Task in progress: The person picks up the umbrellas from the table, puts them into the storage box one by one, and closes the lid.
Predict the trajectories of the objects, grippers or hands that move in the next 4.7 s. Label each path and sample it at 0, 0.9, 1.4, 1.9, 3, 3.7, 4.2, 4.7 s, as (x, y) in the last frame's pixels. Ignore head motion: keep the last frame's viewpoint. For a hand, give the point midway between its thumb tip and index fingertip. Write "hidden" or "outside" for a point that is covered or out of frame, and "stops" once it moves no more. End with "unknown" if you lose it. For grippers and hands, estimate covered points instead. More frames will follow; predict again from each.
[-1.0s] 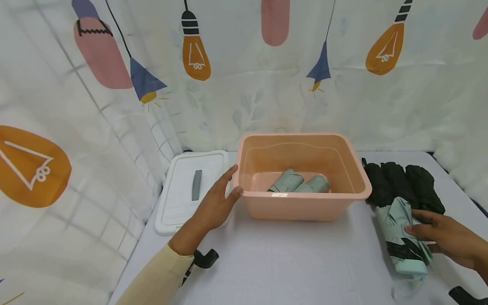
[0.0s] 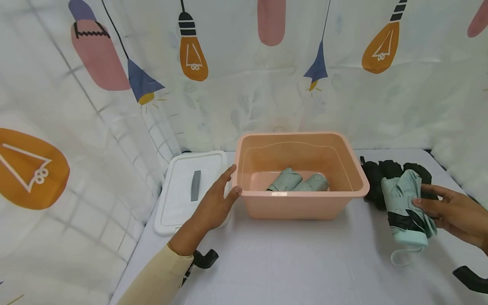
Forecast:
mint green folded umbrella: (407, 208) (404, 183) (394, 171) (384, 162) (348, 149) (329, 146) (319, 145) (311, 146)
right hand: (416, 194) (415, 166) (403, 155) (390, 145) (353, 133) (332, 131) (321, 130) (312, 131)

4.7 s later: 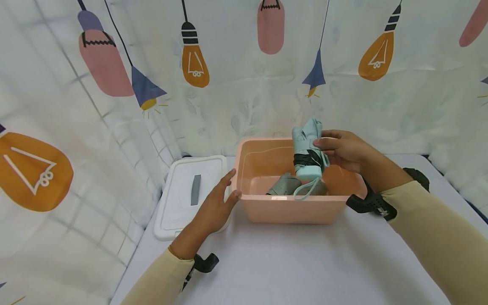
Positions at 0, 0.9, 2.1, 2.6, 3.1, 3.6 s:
mint green folded umbrella: (309, 150) (296, 153) (257, 182) stops
right hand: (310, 136) (297, 140) (305, 147) (321, 148) (346, 146) (383, 154)

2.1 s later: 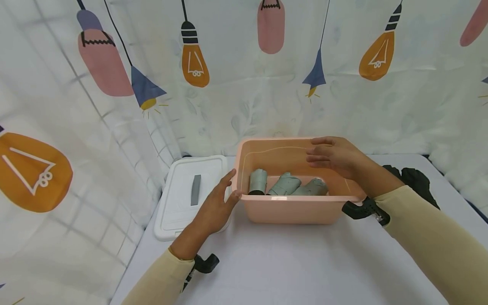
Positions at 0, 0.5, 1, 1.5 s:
right hand: (305, 147) (321, 148) (347, 146) (383, 154)

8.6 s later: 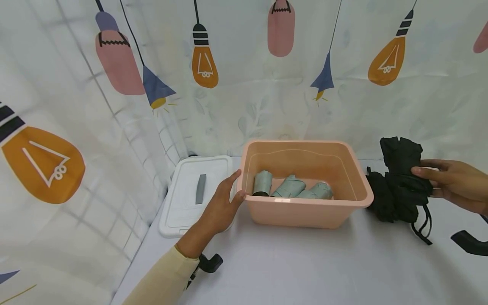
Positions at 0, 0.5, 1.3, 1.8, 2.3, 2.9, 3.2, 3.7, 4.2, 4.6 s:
black folded umbrella: (406, 170) (393, 168) (371, 164) (362, 164) (303, 193) stops

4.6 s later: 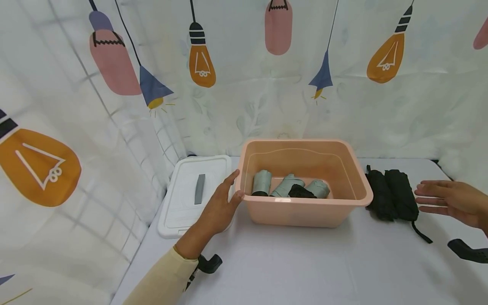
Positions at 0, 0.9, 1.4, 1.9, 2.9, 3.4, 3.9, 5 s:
black folded umbrella: (402, 196) (402, 196) (402, 196) (400, 195) (397, 195) (400, 191) (403, 186) (403, 169)
right hand: (418, 187) (416, 195) (413, 198) (408, 199) (403, 197) unknown

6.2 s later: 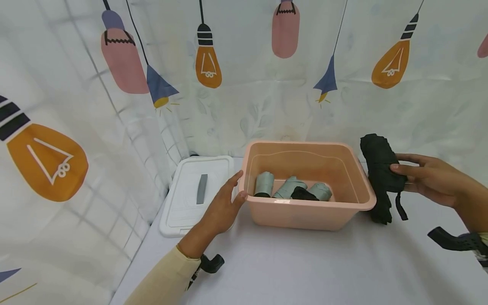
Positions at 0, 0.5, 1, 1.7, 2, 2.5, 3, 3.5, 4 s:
black folded umbrella: (383, 163) (371, 162) (361, 163) (331, 185) stops
right hand: (389, 161) (377, 160) (367, 160) (371, 164) (376, 168) (385, 177) (388, 191) (383, 195) (378, 198)

